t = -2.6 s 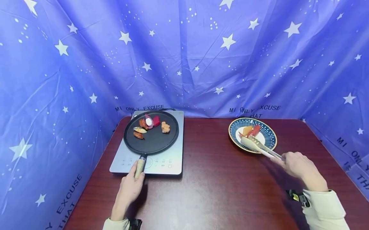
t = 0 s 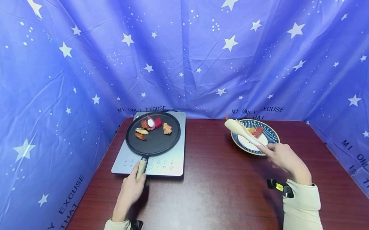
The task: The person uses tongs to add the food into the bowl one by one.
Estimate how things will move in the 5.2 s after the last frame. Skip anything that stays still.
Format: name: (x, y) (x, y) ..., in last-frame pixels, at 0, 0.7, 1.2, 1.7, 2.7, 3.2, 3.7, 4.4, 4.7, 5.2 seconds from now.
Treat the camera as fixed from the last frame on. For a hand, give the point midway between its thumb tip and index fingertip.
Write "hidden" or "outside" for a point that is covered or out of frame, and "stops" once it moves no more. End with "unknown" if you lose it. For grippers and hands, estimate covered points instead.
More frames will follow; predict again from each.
cream and steel tongs: (251, 139) (239, 135) (227, 133) (215, 132) (202, 136) (195, 138) (188, 138) (187, 138) (186, 140) (178, 143)
orange-brown chicken drumstick: (232, 123) (219, 120) (207, 118) (195, 119) (182, 123) (174, 126) (168, 127) (167, 128) (166, 129) (160, 133)
right hand: (268, 153) (256, 149) (245, 146) (232, 146) (219, 148) (212, 150) (205, 151) (204, 151) (203, 151) (197, 154)

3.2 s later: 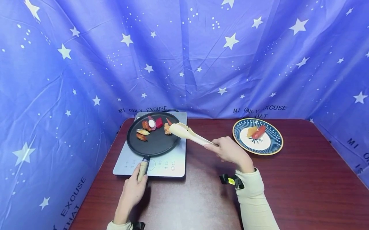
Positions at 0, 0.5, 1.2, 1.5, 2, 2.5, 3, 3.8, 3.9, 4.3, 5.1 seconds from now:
cream and steel tongs: (196, 138) (189, 138) (188, 139) (187, 140) (179, 143) (176, 145) (173, 147) (171, 147) (171, 146) (172, 143) (168, 137)
orange-brown chicken drumstick: (175, 127) (169, 127) (168, 128) (166, 130) (161, 134) (157, 136) (155, 140) (154, 139) (154, 138) (155, 136) (151, 131)
right hand: (214, 151) (207, 152) (205, 151) (204, 152) (198, 155) (194, 156) (191, 158) (189, 158) (189, 157) (190, 154) (187, 148)

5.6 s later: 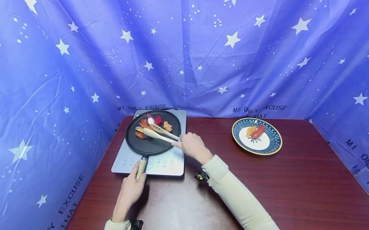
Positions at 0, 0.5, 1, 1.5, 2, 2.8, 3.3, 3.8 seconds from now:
cream and steel tongs: (163, 135) (162, 133) (161, 132) (160, 131) (162, 133) (167, 133) (195, 128) (226, 131)
orange-brown chicken drumstick: (148, 128) (147, 126) (146, 126) (145, 125) (149, 128) (152, 134) stops
right hand: (182, 145) (181, 143) (180, 142) (178, 140) (181, 142) (185, 143) (213, 140) (242, 146)

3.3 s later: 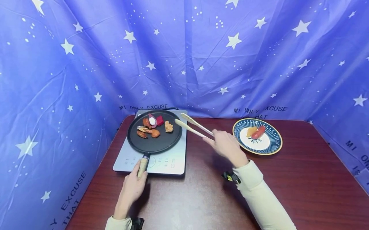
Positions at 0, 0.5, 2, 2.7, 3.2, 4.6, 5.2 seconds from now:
cream and steel tongs: (196, 128) (227, 131) (271, 141) (266, 143) (266, 143) (266, 142) (267, 139)
red sausage: (258, 133) (258, 133) (258, 133) (255, 132) (255, 131) (254, 131) (254, 126)
right hand: (213, 140) (242, 145) (284, 154) (281, 153) stops

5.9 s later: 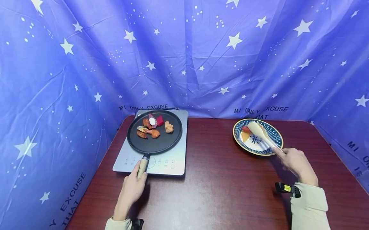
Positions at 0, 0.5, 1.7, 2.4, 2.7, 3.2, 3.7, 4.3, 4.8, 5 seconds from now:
cream and steel tongs: (267, 139) (266, 142) (272, 144) (264, 143) (257, 139) (243, 135) (229, 135) (210, 137) (198, 140) (192, 141)
red sausage: (248, 130) (248, 131) (257, 127) (244, 122) (238, 119) (223, 116) (208, 117) (187, 121) (174, 126) (169, 129)
right hand: (281, 155) (281, 156) (282, 158) (274, 153) (269, 151) (254, 148) (240, 146) (221, 148) (209, 150) (206, 151)

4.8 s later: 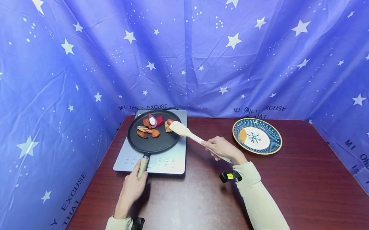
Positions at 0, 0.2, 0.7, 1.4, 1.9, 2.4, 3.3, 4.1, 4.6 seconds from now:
cream and steel tongs: (198, 139) (192, 140) (184, 143) (179, 145) (175, 146) (170, 146) (166, 145) (161, 144) (159, 143)
red sausage: (174, 125) (169, 128) (161, 134) (158, 138) (156, 140) (154, 142) (150, 140) stops
right hand: (209, 149) (206, 150) (199, 154) (195, 155) (193, 155) (188, 155) (183, 154) (179, 152) (177, 151)

